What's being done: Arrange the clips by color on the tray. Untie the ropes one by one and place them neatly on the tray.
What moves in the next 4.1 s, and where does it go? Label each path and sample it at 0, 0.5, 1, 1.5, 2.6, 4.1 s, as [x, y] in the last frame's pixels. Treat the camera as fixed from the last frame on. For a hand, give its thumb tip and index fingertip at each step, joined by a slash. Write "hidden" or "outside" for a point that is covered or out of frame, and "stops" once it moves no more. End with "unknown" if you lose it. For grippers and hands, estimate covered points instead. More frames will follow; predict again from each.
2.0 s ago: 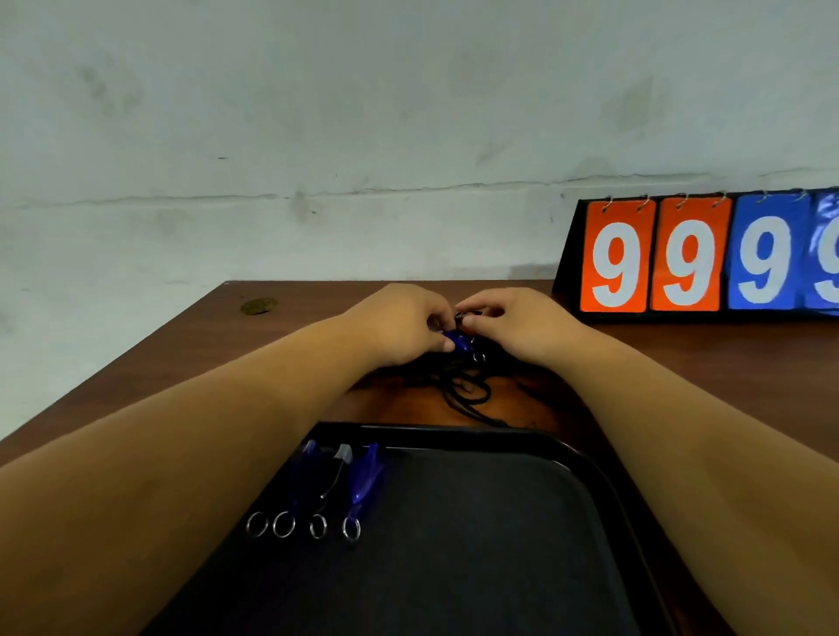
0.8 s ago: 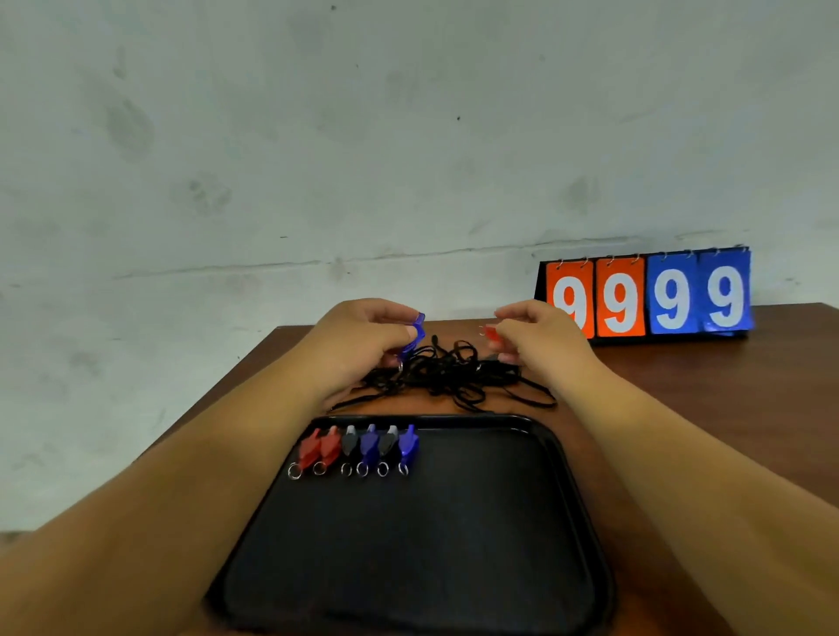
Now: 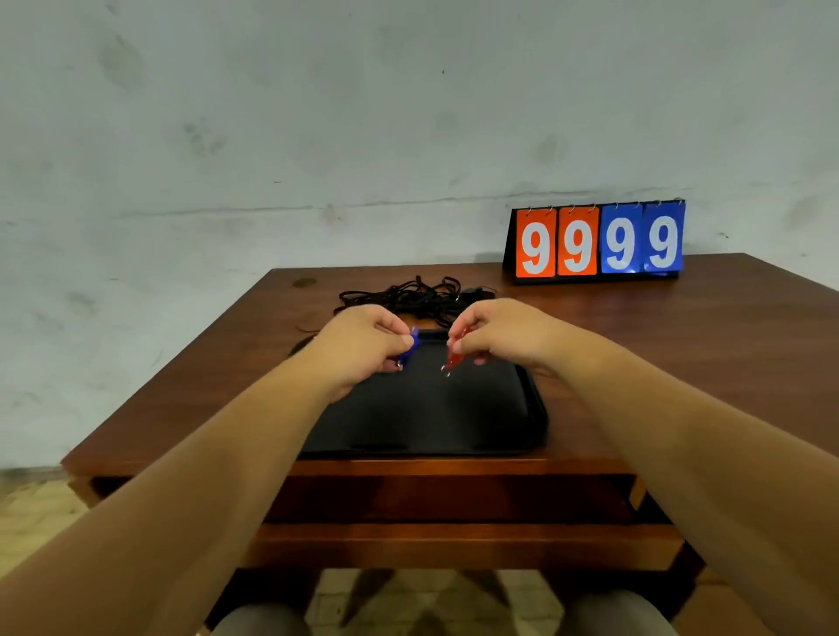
blue whistle with ring: [410, 345] [416, 383] [415, 384] [418, 375] [417, 346] [417, 349]
red whistle with ring: [455, 357] [451, 381] [446, 380] [442, 378] [434, 350] [435, 350]
left hand: [408, 343]/[407, 338] [421, 371]/[415, 382] [400, 375]/[412, 373] [398, 392]/[419, 366] [408, 377]/[418, 343] [444, 277]/[455, 276]
right hand: [456, 345]/[451, 339] [454, 359]/[433, 354] [456, 357]/[442, 352] [457, 378]/[434, 363] [452, 343]/[427, 332] [499, 256]/[480, 263]

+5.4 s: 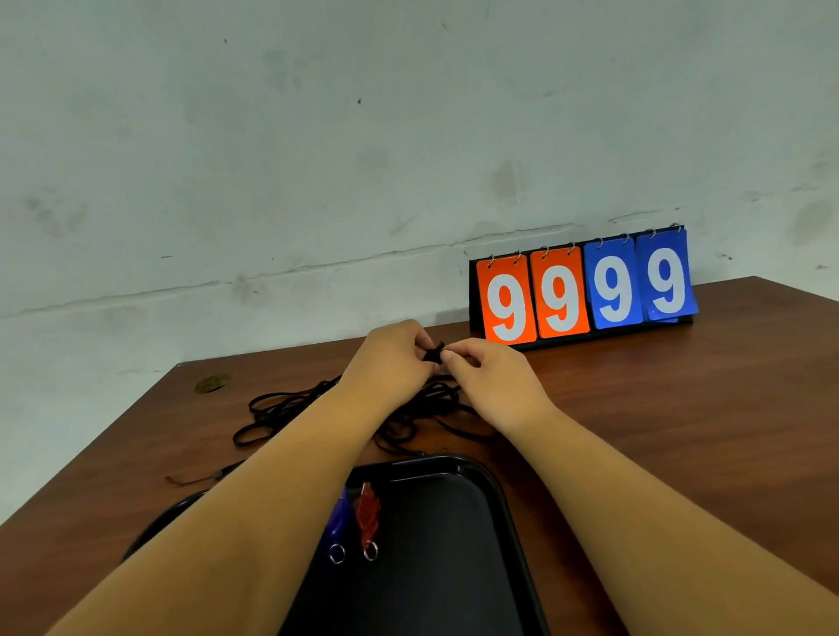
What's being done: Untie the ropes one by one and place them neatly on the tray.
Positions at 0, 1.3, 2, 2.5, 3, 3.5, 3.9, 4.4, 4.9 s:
black whistle with ring: [435, 353] [395, 508] stops
black lanyard cord: hidden hidden hidden hidden hidden [458, 398] [463, 398] [474, 401] [426, 349]
left hand: [437, 364]/[430, 344] [173, 542]/[193, 542] [236, 536]/[257, 532] [361, 436]/[391, 439] [397, 443]/[403, 442] [444, 403]/[457, 394] [458, 416]/[450, 418] [484, 403]/[487, 395] [405, 299]/[416, 287]
right hand: [448, 351]/[439, 349] [397, 487]/[409, 491] [407, 462]/[406, 496] [509, 406]/[496, 429] [502, 408]/[489, 425] [482, 405]/[481, 369] [500, 385]/[490, 376] [503, 391]/[498, 382] [421, 368]/[425, 315]

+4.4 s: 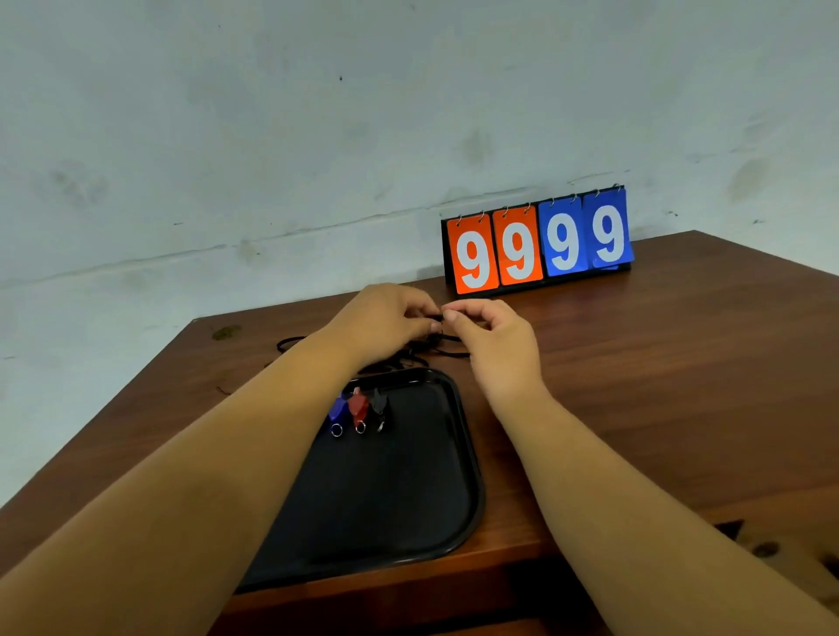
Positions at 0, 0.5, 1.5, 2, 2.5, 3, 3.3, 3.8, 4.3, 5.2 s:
black lanyard cord: [438, 327] [400, 281] [331, 284] [301, 394] [329, 448] [331, 446] [333, 445] [347, 451] stops
left hand: [440, 322]/[444, 318] [374, 238]/[381, 229] [115, 234]/[123, 221] [112, 440]/[112, 429] [156, 485]/[167, 473] [138, 479]/[151, 470] [124, 477]/[142, 468] [118, 442]/[142, 428] [313, 333]/[329, 333] [408, 353]/[419, 350]
right hand: [453, 311]/[449, 304] [388, 287]/[391, 253] [325, 293]/[307, 330] [399, 402]/[397, 427] [429, 425]/[414, 418] [441, 419]/[427, 422] [456, 407]/[441, 416] [479, 382]/[458, 386] [477, 308]/[463, 311] [487, 311]/[473, 315]

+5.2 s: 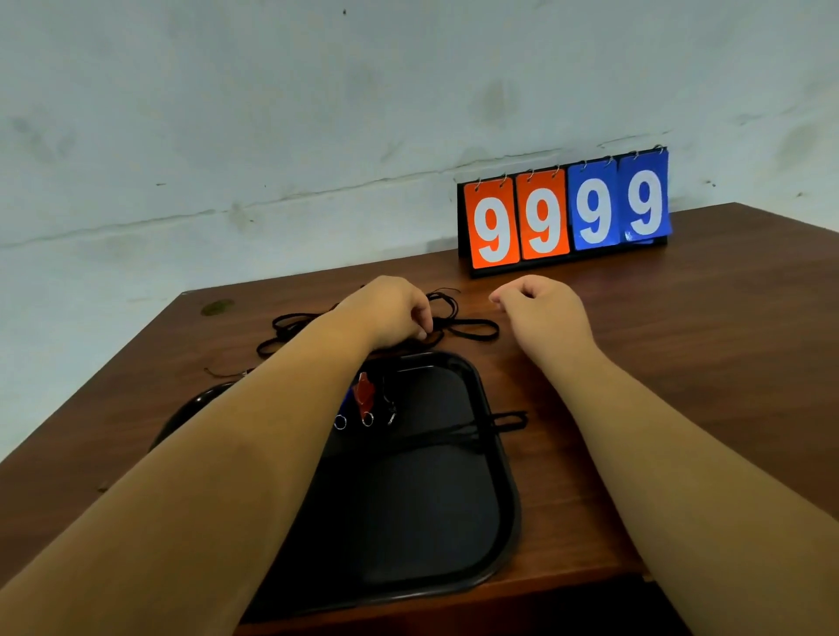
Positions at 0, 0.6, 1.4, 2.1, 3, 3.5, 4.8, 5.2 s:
black lanyard cord: [443, 321] [438, 278] [339, 237] [269, 266] [312, 450] [319, 451] [327, 457] [327, 457]
left hand: [420, 333]/[432, 331] [406, 188]/[417, 187] outside outside [84, 467]/[98, 465] [124, 485]/[128, 480] [71, 455]/[101, 445] [153, 364]/[176, 359]
right hand: [512, 287]/[495, 292] [505, 292]/[489, 291] [281, 62]/[299, 49] [273, 258]/[242, 317] [471, 395]/[460, 386] [477, 405]/[470, 400] [484, 373]/[471, 380] [435, 321]/[428, 324]

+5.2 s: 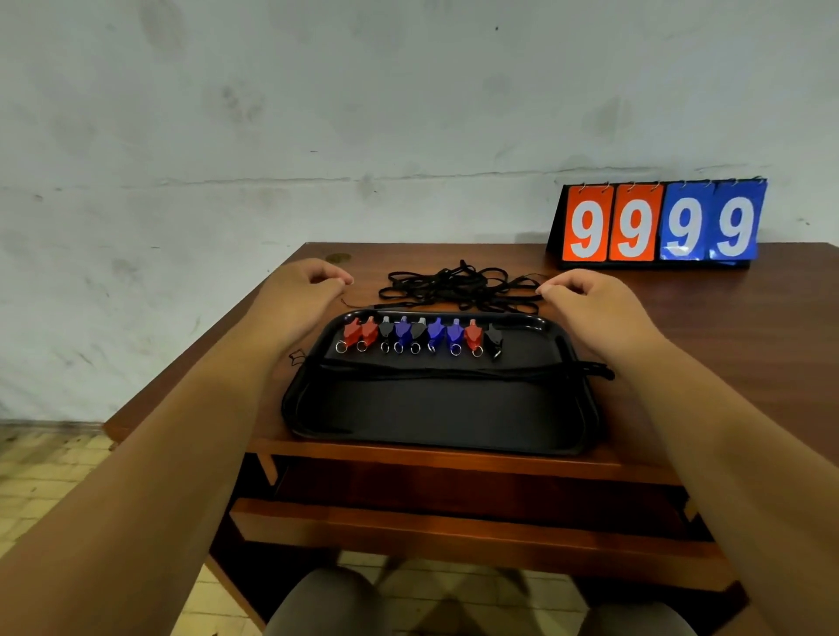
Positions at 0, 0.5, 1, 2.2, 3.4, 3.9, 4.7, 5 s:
black lanyard cord: hidden [410, 303] [429, 286] [488, 201] [448, 189] [449, 224] [456, 246] [488, 244]
left hand: [341, 278]/[355, 278] [388, 300]/[389, 297] [416, 281]/[416, 278] [425, 73]/[440, 64] [291, 158]/[307, 154] [294, 183]/[312, 182] [431, 140]/[447, 136] [414, 112]/[431, 103]
right hand: [549, 284]/[540, 286] [561, 288]/[545, 290] [557, 291]/[544, 298] [485, 137]/[468, 126] [578, 208]/[555, 223] [576, 273]/[567, 281] [440, 207]/[461, 177] [476, 150]/[454, 169]

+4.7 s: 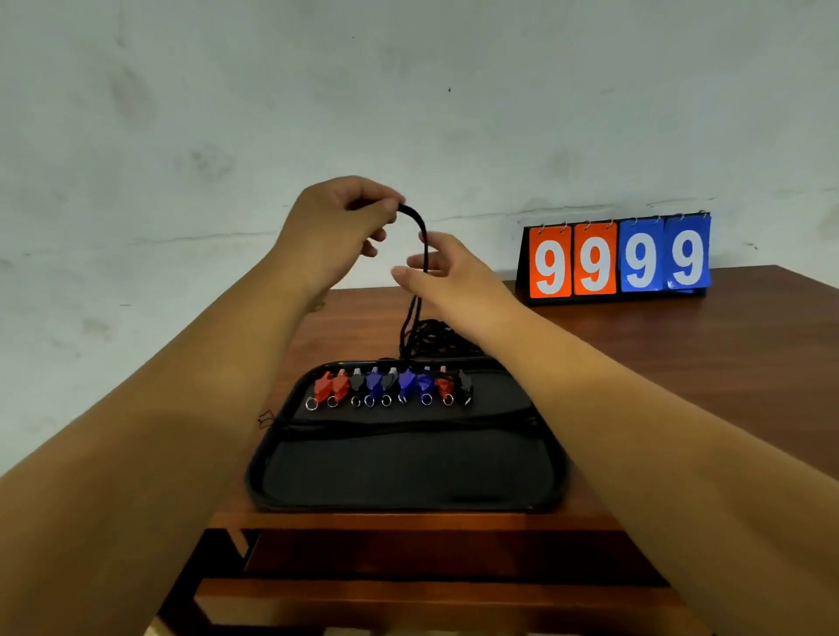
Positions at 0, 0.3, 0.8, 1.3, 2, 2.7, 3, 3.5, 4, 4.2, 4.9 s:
black lanyard cord: [418, 299] [446, 298] [429, 290] [405, 381] [413, 417] [424, 421] stops
black lanyard cord: hidden hidden hidden hidden hidden hidden hidden [422, 336] [440, 309] [455, 291] [476, 266]
left hand: [384, 206]/[399, 202] [362, 186]/[378, 177] [304, 283]/[314, 274] [283, 393]/[276, 393] [286, 412]/[302, 404] [257, 392]/[274, 384] [302, 342]/[319, 334] [418, 337]/[408, 321] [432, 290]/[433, 298] [444, 259]/[444, 269] [463, 220]/[455, 250]
right hand: [396, 266]/[418, 235] [423, 217]/[406, 233] [490, 296]/[486, 320] [520, 381]/[512, 382] [525, 400]/[507, 390] [554, 371]/[536, 373] [554, 344]/[534, 351] [564, 336]/[542, 341] [555, 338]/[535, 344] [559, 337]/[538, 342] [473, 288]/[472, 283]

